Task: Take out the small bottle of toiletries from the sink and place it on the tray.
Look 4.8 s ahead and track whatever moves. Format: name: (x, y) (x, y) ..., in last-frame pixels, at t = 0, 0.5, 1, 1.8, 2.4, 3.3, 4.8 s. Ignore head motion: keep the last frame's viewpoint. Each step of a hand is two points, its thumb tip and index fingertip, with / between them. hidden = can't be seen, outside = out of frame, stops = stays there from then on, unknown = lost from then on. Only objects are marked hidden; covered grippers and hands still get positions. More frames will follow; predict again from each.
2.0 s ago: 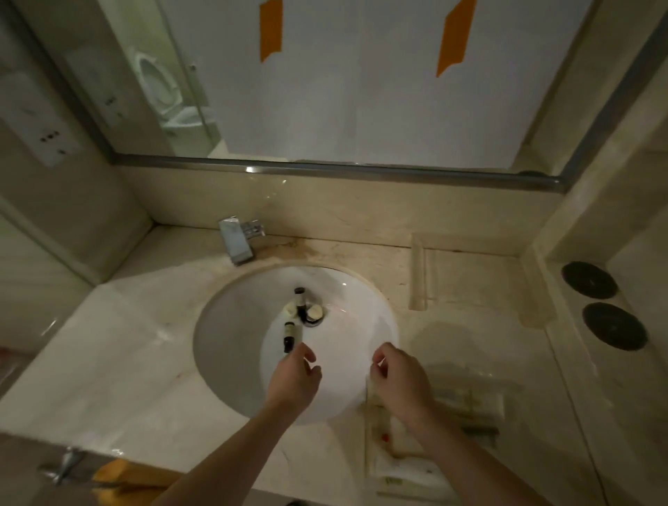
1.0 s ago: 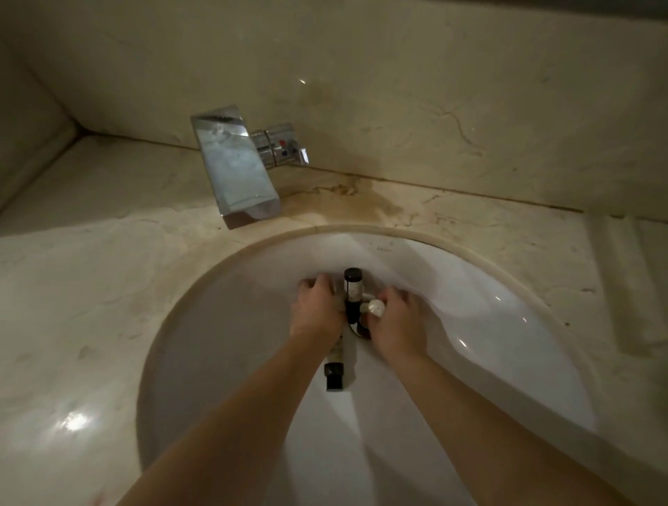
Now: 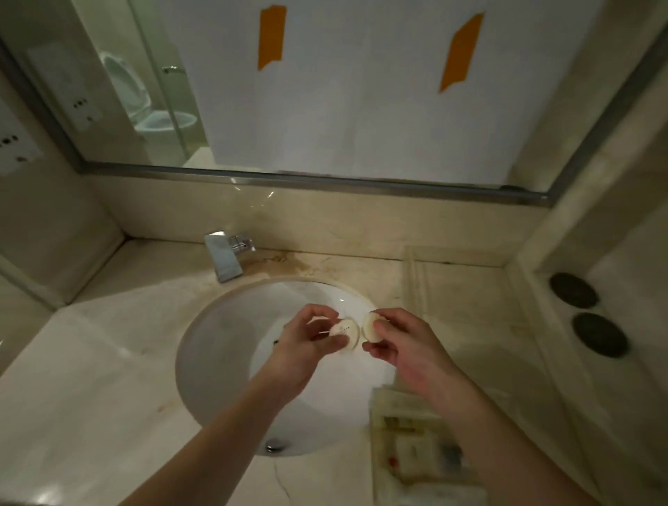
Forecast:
small round white soap: (344, 334) (402, 407) (422, 426) (421, 435) (380, 399) (392, 406) (390, 435)
small round white soap: (373, 327) (508, 408) (517, 437) (498, 428) (429, 427) (403, 442) (392, 466)
left hand: (346, 345)/(338, 326) (407, 412)/(406, 396) (425, 434)/(422, 413) (423, 432)/(417, 404) (379, 406)/(384, 391) (398, 447)/(393, 436) (317, 390)/(309, 392)
right hand: (374, 324)/(368, 318) (509, 411)/(502, 393) (517, 439)/(521, 430) (504, 423)/(500, 416) (437, 420)/(427, 409) (403, 430)/(394, 418) (376, 391)/(377, 391)

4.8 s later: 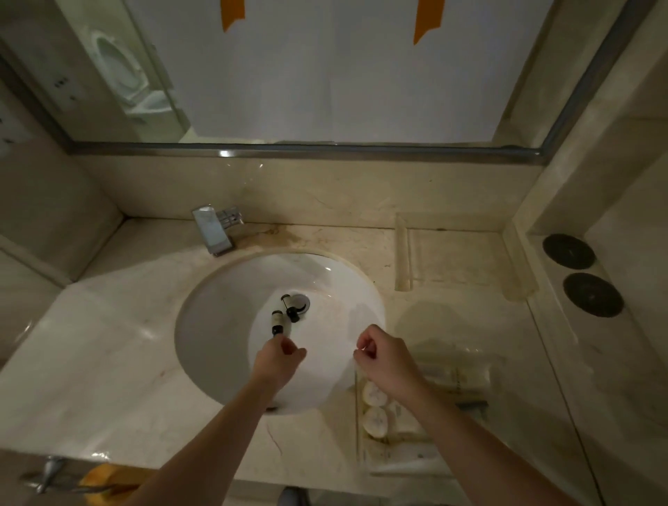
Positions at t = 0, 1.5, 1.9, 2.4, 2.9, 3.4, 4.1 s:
small dark toiletry bottle with white label: (278, 323) (281, 315) (332, 327) (406, 360) (376, 364) (380, 380) (403, 385)
small dark toiletry bottle with white label: (289, 307) (287, 294) (355, 299) (446, 344) (430, 382) (409, 389) (425, 406)
left hand: (305, 353)/(295, 355) (271, 298)/(281, 298) (336, 299)/(340, 289) (416, 341)/(426, 335) (369, 364)/(379, 354) (380, 394)/(379, 375) (406, 407)/(403, 400)
right hand: (358, 352)/(359, 352) (293, 303)/(292, 289) (356, 296)/(354, 284) (446, 354)/(442, 335) (433, 392)/(432, 374) (412, 393)/(409, 374) (432, 419)/(427, 399)

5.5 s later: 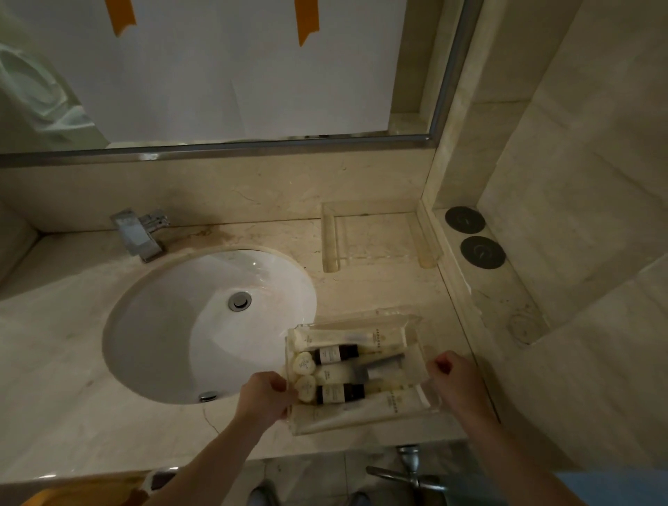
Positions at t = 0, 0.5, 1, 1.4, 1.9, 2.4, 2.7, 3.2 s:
clear tray with toiletry packets: (358, 373) (378, 351) (378, 315) (376, 305) (374, 291) (378, 284) (379, 281) (378, 268)
left hand: (295, 394)/(292, 396) (314, 361)/(321, 362) (325, 314)/(331, 315) (325, 300)/(330, 302) (326, 281)/(331, 287) (363, 311)/(354, 281) (353, 324)/(367, 293) (352, 306)/(363, 276)
right hand: (428, 365)/(428, 368) (453, 349)/(450, 359) (439, 315)/(447, 318) (433, 309)/(446, 303) (425, 292)/(438, 287) (428, 297)/(440, 296) (420, 302)/(424, 297) (409, 287)/(417, 282)

